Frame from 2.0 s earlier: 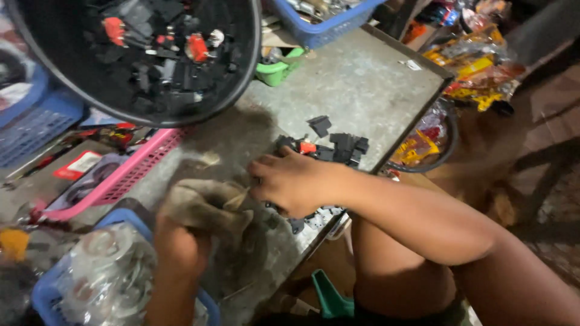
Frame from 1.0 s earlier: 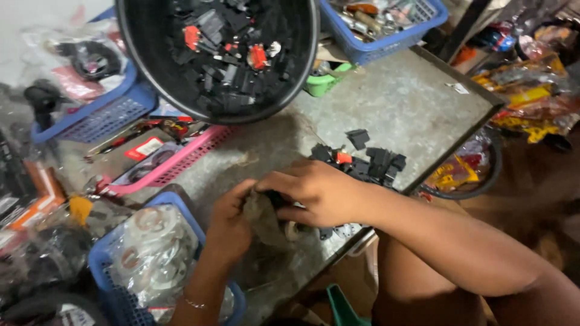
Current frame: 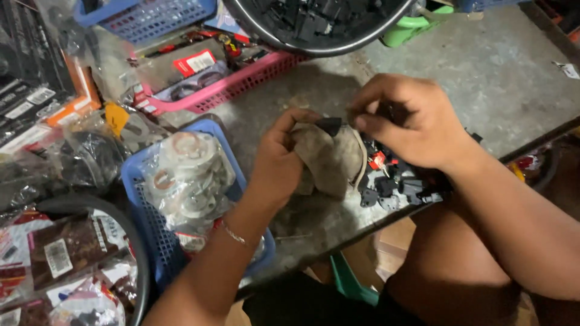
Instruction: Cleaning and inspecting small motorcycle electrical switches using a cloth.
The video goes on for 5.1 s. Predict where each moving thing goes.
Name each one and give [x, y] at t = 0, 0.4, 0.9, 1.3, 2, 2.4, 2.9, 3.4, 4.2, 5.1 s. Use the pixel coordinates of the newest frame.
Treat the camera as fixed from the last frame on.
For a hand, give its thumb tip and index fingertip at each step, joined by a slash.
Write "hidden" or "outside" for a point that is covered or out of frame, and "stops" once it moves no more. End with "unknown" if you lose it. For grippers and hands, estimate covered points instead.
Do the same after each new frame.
brown cleaning cloth: [328, 160] [333, 160] [331, 163] [331, 172] [297, 156] [286, 149] [282, 142] [288, 150] [314, 154] [316, 139]
small black switch: [330, 125] [351, 118] [337, 126] [336, 136] hidden hidden hidden hidden hidden hidden
small black switch: hidden hidden hidden hidden [352, 147] [352, 147] [338, 140] [350, 158] hidden hidden
left hand: [315, 135]/[320, 120] [325, 143]/[328, 120] [329, 151]/[330, 116] [329, 157]/[329, 128] [279, 106]/[277, 103] [249, 99]/[262, 105] [232, 101]/[246, 84] [258, 105]/[256, 90] [310, 132]/[321, 129] [305, 152]/[313, 96]
right hand: [360, 124]/[355, 111] [362, 125]/[357, 115] [355, 128]/[349, 119] [353, 143]/[349, 132] [410, 65]/[387, 46] [375, 114]/[367, 99] [349, 187]/[333, 158] [354, 175]/[346, 156] [329, 173]/[309, 132] [337, 156]/[338, 130]

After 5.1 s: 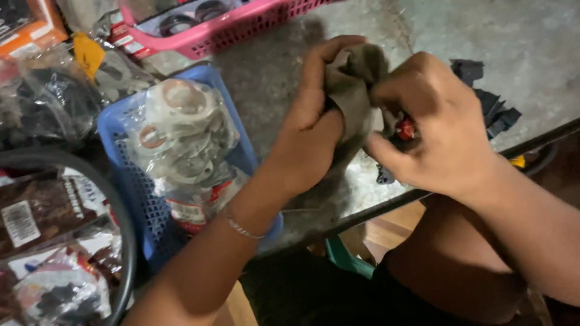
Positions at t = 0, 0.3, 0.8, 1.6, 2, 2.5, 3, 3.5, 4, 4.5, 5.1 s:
brown cleaning cloth: [352, 100] [357, 113] [356, 94] [368, 124] [369, 121] [330, 116] [320, 106] [323, 91] [340, 118] [339, 117] [366, 114]
small black switch: hidden [381, 80] [461, 38] [406, 87] [417, 133] [428, 178] hidden hidden hidden hidden hidden
small black switch: hidden hidden hidden hidden hidden hidden hidden [422, 88] [434, 76] [414, 70] [434, 75]
left hand: [334, 115]/[358, 40] [367, 121]/[371, 63] [343, 100]/[343, 58] [365, 126]/[378, 105] [363, 126]/[366, 100] [315, 74]/[322, 44] [312, 81]/[315, 39] [304, 63]/[313, 30] [338, 79]/[336, 48] [333, 76]/[336, 54] [368, 117]/[375, 83]
right hand: [369, 123]/[378, 90] [374, 121]/[390, 70] [447, 86]/[490, 22] [398, 106]/[394, 79] [399, 111]/[407, 90] [418, 157]/[411, 163] outside [436, 95]/[417, 73] [453, 95]/[429, 60] [438, 79]/[421, 35] [454, 90]/[447, 49]

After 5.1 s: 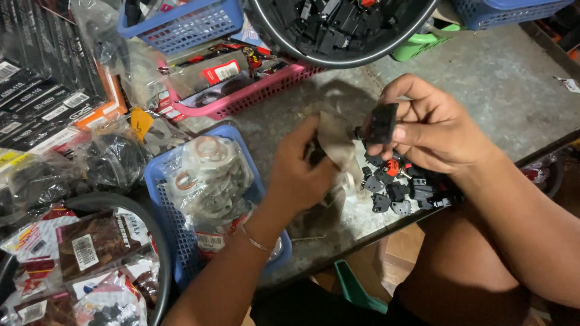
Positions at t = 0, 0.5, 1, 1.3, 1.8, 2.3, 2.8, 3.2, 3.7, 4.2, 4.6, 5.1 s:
brown cleaning cloth: [337, 154] [343, 147] [336, 153] [345, 129] [336, 143] [337, 125] [349, 150] [339, 155] [351, 155] [345, 163] [344, 166] [326, 175]
small black switch: [382, 123] [373, 137] [369, 154] [376, 120] [363, 134] [395, 111] [362, 141] [362, 130] [370, 138] [365, 144] [364, 150] [364, 143]
left hand: [339, 156]/[341, 131] [340, 156]/[338, 148] [332, 153]/[326, 150] [347, 159]/[349, 118] [336, 149]/[335, 134] [352, 160]/[335, 101] [339, 159]/[353, 122] [330, 158]/[333, 125] [348, 164]/[351, 127] [349, 167]/[351, 129] [354, 170]/[357, 131] [323, 157]/[341, 113]
right hand: [399, 134]/[389, 105] [372, 158]/[370, 136] [367, 171]/[367, 145] [372, 143]/[376, 116] [356, 158]/[370, 130] [403, 121]/[403, 86] [364, 160]/[378, 137] [367, 153]/[370, 106] [369, 144]/[381, 122] [361, 162]/[380, 136] [360, 173]/[372, 125] [359, 166]/[380, 126]

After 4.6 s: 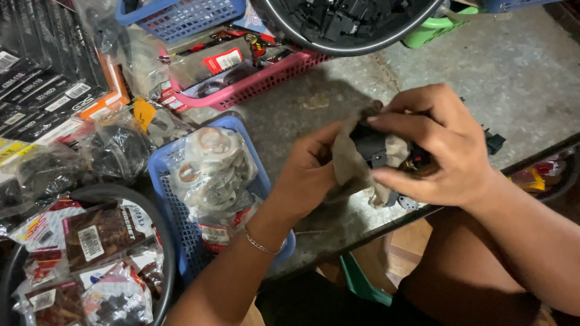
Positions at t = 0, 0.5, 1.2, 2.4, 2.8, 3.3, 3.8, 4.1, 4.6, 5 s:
brown cleaning cloth: [350, 161] [331, 170] [337, 185] [336, 192] [343, 191] [349, 177] [351, 179] [352, 179] [349, 179] [339, 185]
small black switch: [371, 145] [372, 137] [357, 151] [359, 154] [361, 153] [362, 125] [371, 135] [375, 136] [376, 136] [374, 130]
left hand: [360, 166]/[364, 124] [328, 152]/[347, 107] [363, 183]/[373, 135] [363, 178]/[356, 150] [366, 175]/[357, 152] [354, 149]/[356, 113] [363, 154]/[369, 126] [364, 156]/[371, 128] [358, 152]/[369, 128] [356, 150]/[362, 128]
right hand: [366, 169]/[380, 119] [365, 162]/[389, 120] [363, 162]/[382, 145] [352, 174]/[377, 153] [362, 164]/[382, 155] [373, 137]/[384, 113] [376, 145]/[391, 127] [379, 145]/[398, 133] [377, 149]/[400, 131] [387, 146]/[391, 120]

